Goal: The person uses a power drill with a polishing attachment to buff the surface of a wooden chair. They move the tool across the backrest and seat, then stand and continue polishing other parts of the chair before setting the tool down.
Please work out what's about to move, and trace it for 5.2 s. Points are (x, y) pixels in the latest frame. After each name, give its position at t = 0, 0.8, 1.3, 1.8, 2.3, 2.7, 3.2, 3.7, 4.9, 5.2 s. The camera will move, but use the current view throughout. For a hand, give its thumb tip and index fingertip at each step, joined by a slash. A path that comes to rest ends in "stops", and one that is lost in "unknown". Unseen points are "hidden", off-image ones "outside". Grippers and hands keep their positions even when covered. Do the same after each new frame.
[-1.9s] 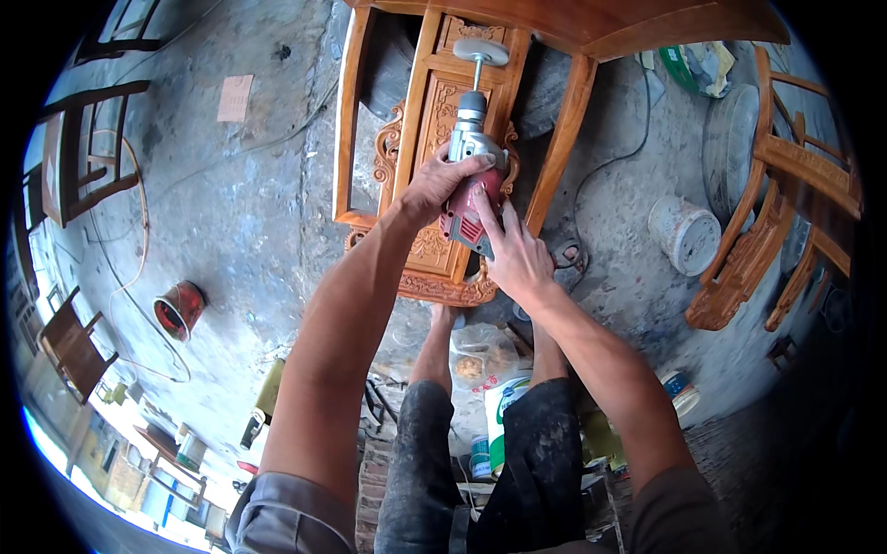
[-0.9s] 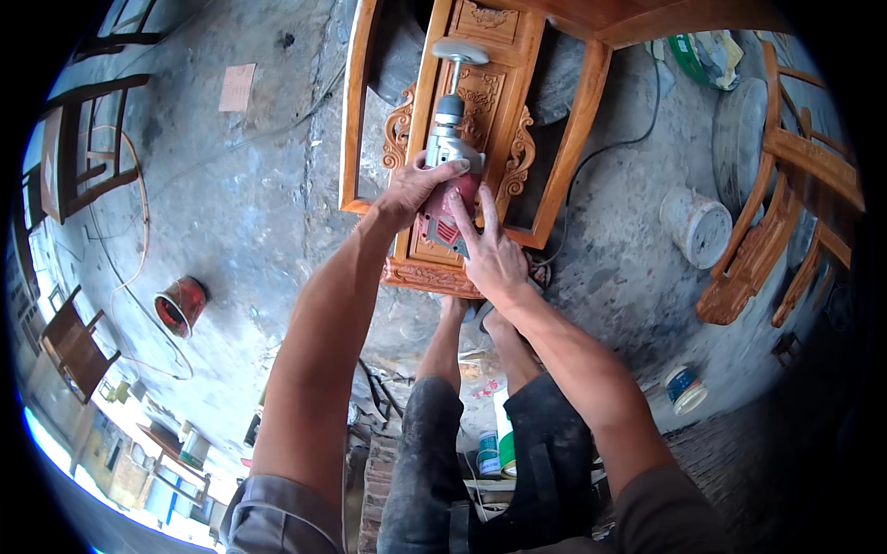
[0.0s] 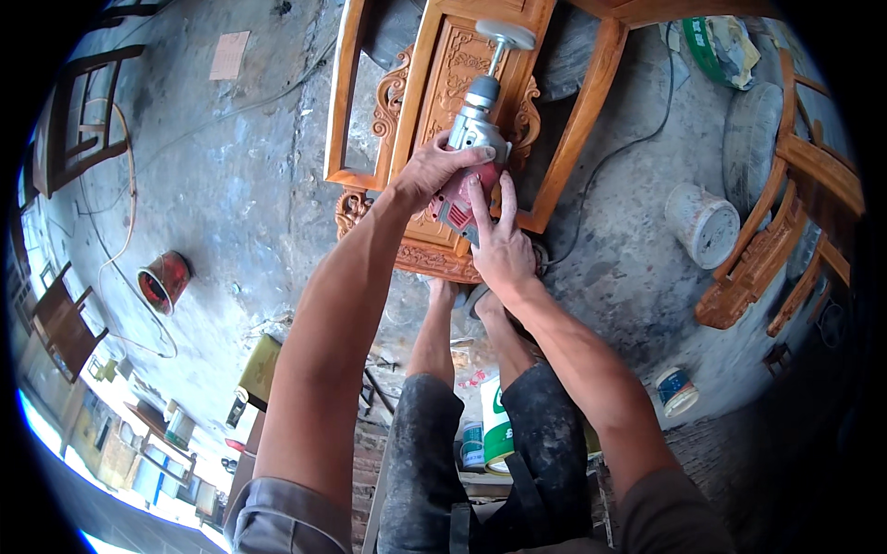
red power drill with polishing wheel: (473, 155) (464, 160) (469, 166) (478, 164) (481, 170) (479, 182) (481, 193) (465, 195) (453, 262) (455, 265)
left hand: (485, 154)/(473, 142) (479, 154)/(467, 148) (480, 160)/(474, 157) (492, 154)/(490, 153) (492, 164)/(494, 162) (494, 176)/(492, 173) (499, 193)/(488, 186) (476, 193)/(475, 189) (460, 257)/(459, 248) (465, 265)/(464, 252)
right hand: (489, 236)/(471, 181) (491, 243)/(467, 188) (511, 245)/(475, 193) (529, 232)/(490, 185) (535, 240)/(491, 197) (523, 256)/(488, 207) (513, 268)/(487, 218) (509, 264)/(473, 222) (494, 316)/(457, 283) (494, 323)/(462, 290)

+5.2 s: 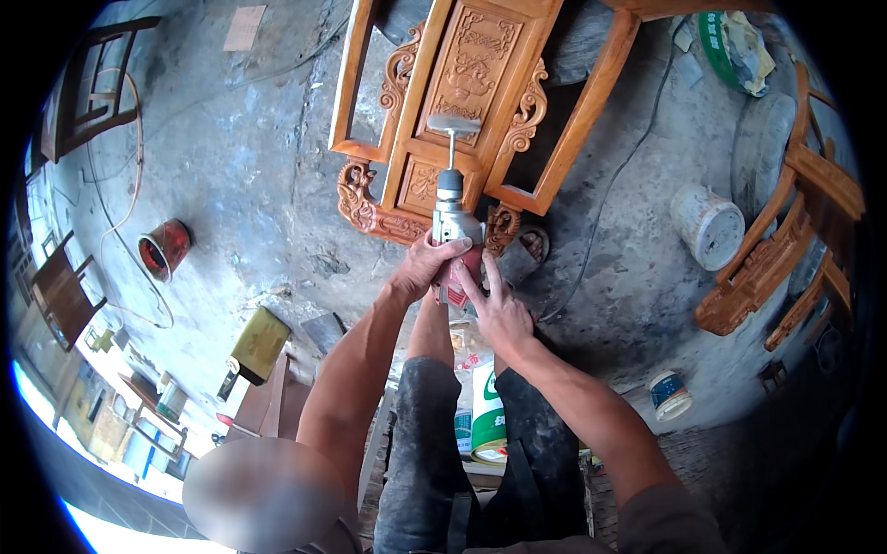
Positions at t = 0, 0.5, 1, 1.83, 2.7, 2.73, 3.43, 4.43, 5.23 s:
red power drill with polishing wheel: (455, 242) (446, 246) (421, 140) (403, 184) (440, 244) (440, 244) (502, 214) (495, 297) (422, 336)
left hand: (465, 242)/(464, 231) (458, 247)/(455, 241) (433, 134)/(434, 138) (415, 181)/(420, 179) (455, 251)/(456, 241) (457, 249)/(459, 240) (522, 221)/(518, 217) (511, 310)/(507, 297) (437, 354)/(440, 326)
right hand: (490, 305)/(459, 267) (484, 310)/(452, 271) (468, 216)/(430, 163) (453, 252)/(412, 209) (473, 314)/(448, 271) (477, 312)/(450, 269) (519, 294)/(512, 240) (520, 356)/(504, 319) (456, 383)/(432, 361)

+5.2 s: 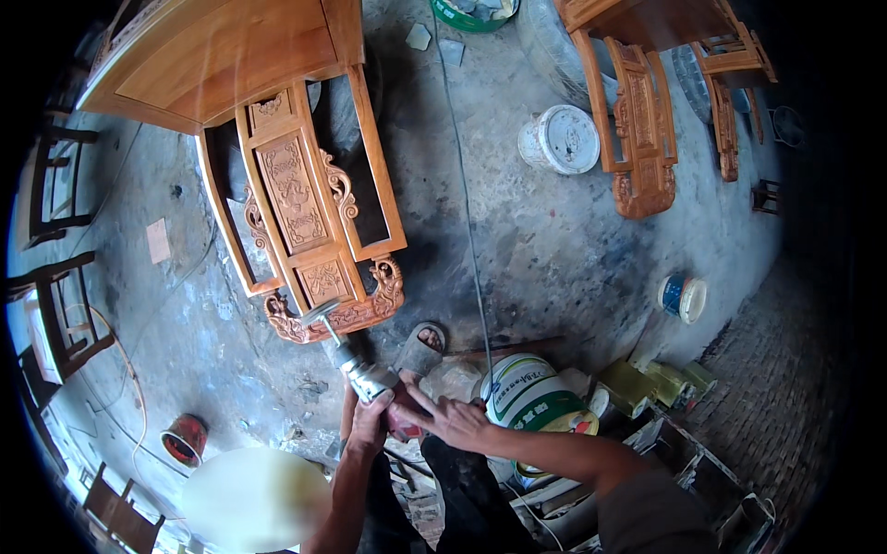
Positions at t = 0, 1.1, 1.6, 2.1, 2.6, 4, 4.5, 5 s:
red power drill with polishing wheel: (378, 389) (423, 346) (426, 359) (435, 353) (423, 375) (360, 367) (356, 360) (351, 351)
left hand: (391, 393)/(388, 374) (436, 350)/(425, 341) (440, 361)/(431, 354) (446, 358)/(437, 353) (437, 374)/(430, 365) (370, 366)/(371, 361) (365, 360)/(366, 351) (359, 348)/(361, 345)
right hand: (440, 415)/(399, 405) (464, 388)/(438, 356) (474, 395)/(444, 368) (481, 390)/(452, 363) (480, 395)/(442, 380) (411, 396)/(374, 374) (406, 396)/(370, 367) (402, 388)/(364, 355)

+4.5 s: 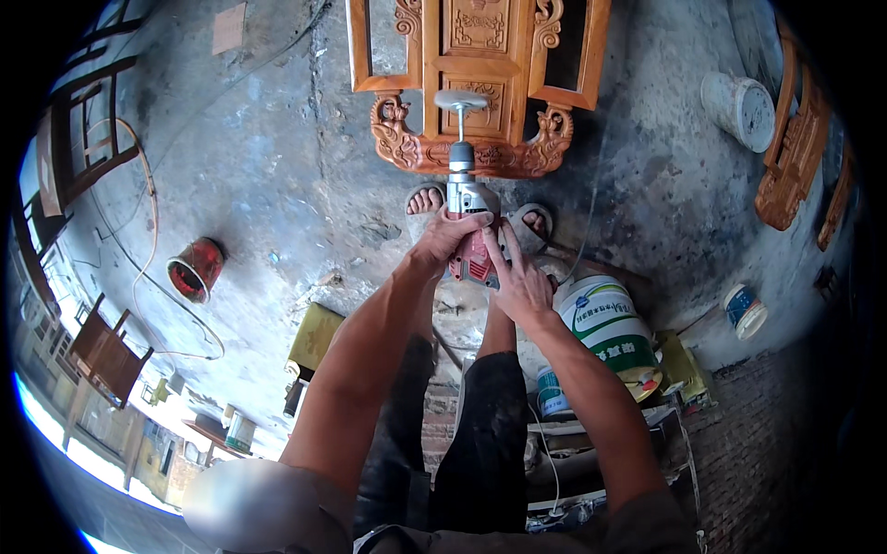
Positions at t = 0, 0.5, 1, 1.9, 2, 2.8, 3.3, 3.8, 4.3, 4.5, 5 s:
red power drill with polishing wheel: (470, 215) (469, 201) (473, 187) (462, 241) (457, 245) (457, 249) (510, 259) (443, 241) (452, 248) (430, 233) (430, 216)
left hand: (488, 218)/(485, 208) (487, 201)/(484, 198) (490, 193)/(487, 184) (478, 246)/(476, 240) (473, 245)/(474, 239) (471, 251)/(471, 246) (523, 264)/(518, 254) (455, 242)/(456, 234) (463, 249)/(464, 240) (439, 233)/(443, 226) (439, 215)/(441, 211)
right hand: (509, 278)/(488, 230) (509, 267)/(488, 213) (506, 252)/(489, 204) (512, 292)/(481, 260) (509, 291)/(476, 260) (512, 294)/(479, 263) (554, 310)/(528, 274) (501, 281)/(460, 254) (510, 289)/(469, 260) (491, 276)/(447, 246) (480, 265)/(443, 230)

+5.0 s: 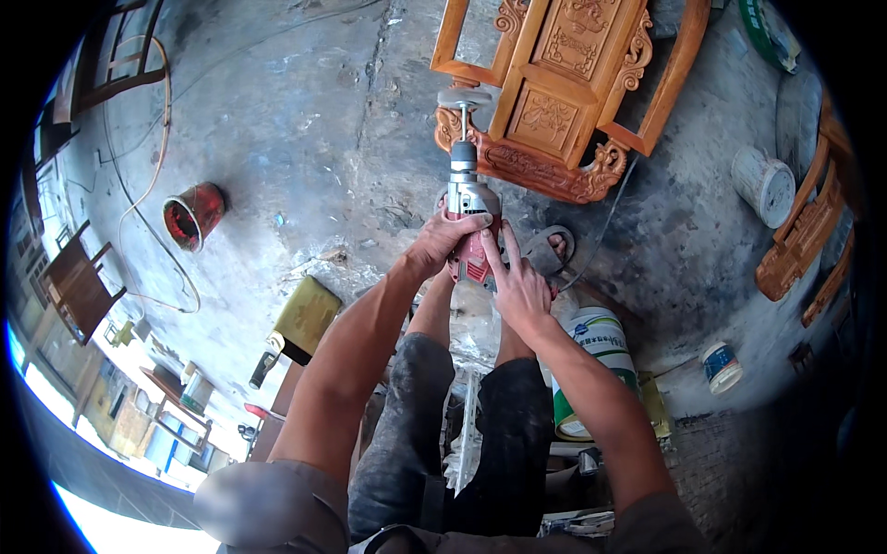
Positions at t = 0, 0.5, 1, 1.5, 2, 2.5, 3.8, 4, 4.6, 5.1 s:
red power drill with polishing wheel: (470, 215) (463, 195) (463, 200) (470, 210) (446, 272) (559, 423) hidden hidden hidden hidden
left hand: (481, 216)/(480, 212) (477, 193)/(479, 189) (478, 198)/(480, 196) (482, 210)/(483, 210) (453, 260)/(476, 255) (567, 396)/(575, 351) unknown
right hand: (506, 274)/(482, 231) (499, 259)/(478, 209) (503, 265)/(479, 214) (512, 275)/(485, 228) (525, 323)/(478, 277) (610, 486)/(648, 505) unknown

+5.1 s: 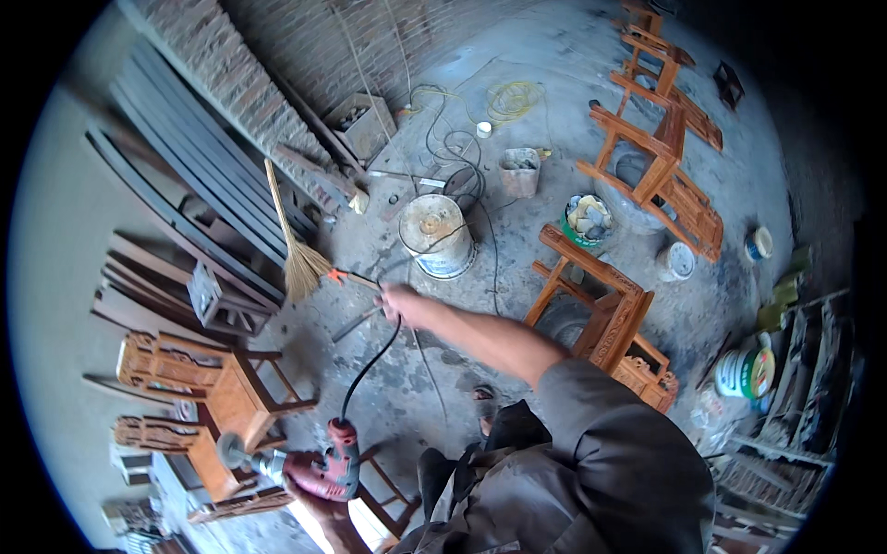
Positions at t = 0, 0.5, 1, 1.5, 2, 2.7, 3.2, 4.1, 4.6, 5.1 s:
red power drill with polishing wheel: (308, 472) (263, 407) (417, 318) (509, 367) (603, 364) (598, 331) (600, 337) (527, 292) (537, 316) (590, 361)
black power cord: (385, 346) (381, 377) (500, 281) stops
left hand: (281, 477)/(295, 453) (240, 398)/(261, 389) (433, 311)/(427, 318) (531, 369)/(521, 365) (492, 351)/(498, 351) (370, 294)/(372, 292) (378, 297)/(379, 293) (541, 280)/(536, 290) (551, 302)/(546, 312) (610, 353)/(598, 356)
right hand: (380, 291)/(374, 297) (406, 396)/(407, 396) (412, 387)/(442, 338) (486, 415)/(529, 385) (583, 383)/(583, 365) (588, 345)/(586, 334) (585, 346)/(583, 339) (515, 307)/(512, 297) (522, 330)/(521, 321) (580, 369)/(577, 360)

